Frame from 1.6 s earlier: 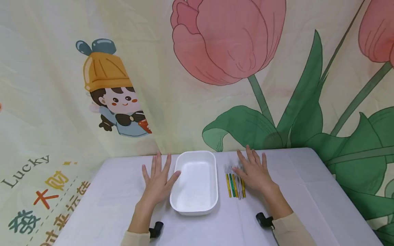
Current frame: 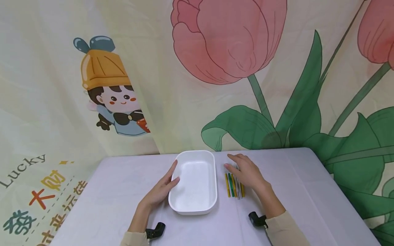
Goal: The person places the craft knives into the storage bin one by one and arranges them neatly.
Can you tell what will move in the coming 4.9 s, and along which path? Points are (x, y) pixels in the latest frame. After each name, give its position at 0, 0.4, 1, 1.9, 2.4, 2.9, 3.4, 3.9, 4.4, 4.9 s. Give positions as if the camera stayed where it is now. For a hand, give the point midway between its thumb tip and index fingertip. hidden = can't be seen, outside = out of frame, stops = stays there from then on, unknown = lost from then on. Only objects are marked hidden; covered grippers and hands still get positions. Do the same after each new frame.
right hand: (215, 159) (213, 160) (210, 159) (212, 166) (211, 168) (210, 172) (209, 173) (210, 176) (209, 169) (209, 162)

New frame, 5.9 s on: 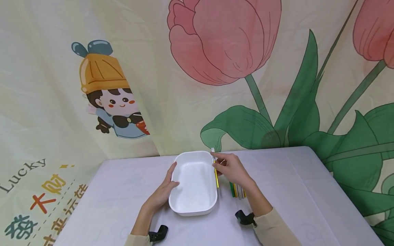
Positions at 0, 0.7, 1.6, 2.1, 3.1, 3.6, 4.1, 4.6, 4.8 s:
gold craft knife: (215, 169) (208, 173) (200, 174) (194, 178) (188, 185) (190, 188) (189, 190) stops
right hand: (201, 159) (194, 162) (185, 164) (180, 167) (175, 175) (176, 179) (176, 180) stops

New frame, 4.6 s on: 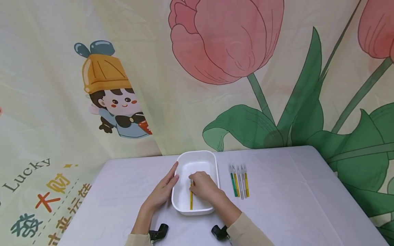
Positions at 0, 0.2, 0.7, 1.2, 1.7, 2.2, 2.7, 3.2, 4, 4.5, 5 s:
right hand: (180, 181) (180, 182) (179, 176) (183, 170) (192, 165) (203, 161) (210, 160) (216, 158) (217, 162) (216, 164) (216, 165)

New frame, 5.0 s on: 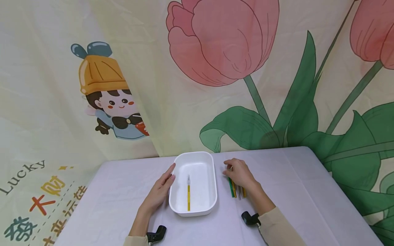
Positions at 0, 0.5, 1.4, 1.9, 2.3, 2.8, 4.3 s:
green craft knife: (231, 182) (231, 182) (229, 184) (226, 184) (228, 184) (228, 183) (222, 174)
right hand: (213, 166) (213, 169) (211, 172) (210, 174) (211, 174) (211, 171) (206, 160)

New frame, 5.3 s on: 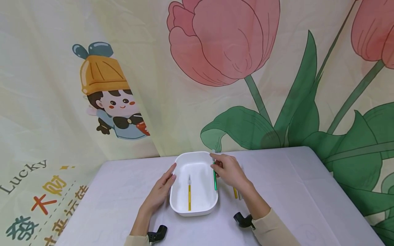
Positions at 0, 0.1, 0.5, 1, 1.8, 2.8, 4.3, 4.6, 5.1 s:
green craft knife: (214, 172) (214, 171) (208, 175) (199, 179) (192, 182) (191, 187) (193, 192) stops
right hand: (200, 160) (200, 160) (194, 162) (186, 165) (178, 169) (177, 175) (179, 183) stops

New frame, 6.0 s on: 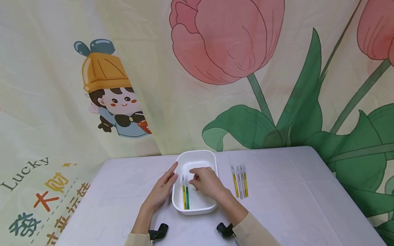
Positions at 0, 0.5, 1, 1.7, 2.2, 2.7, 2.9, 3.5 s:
right hand: (180, 175) (189, 167) (198, 160) (207, 156) (214, 156) (217, 157) (217, 159) (218, 162)

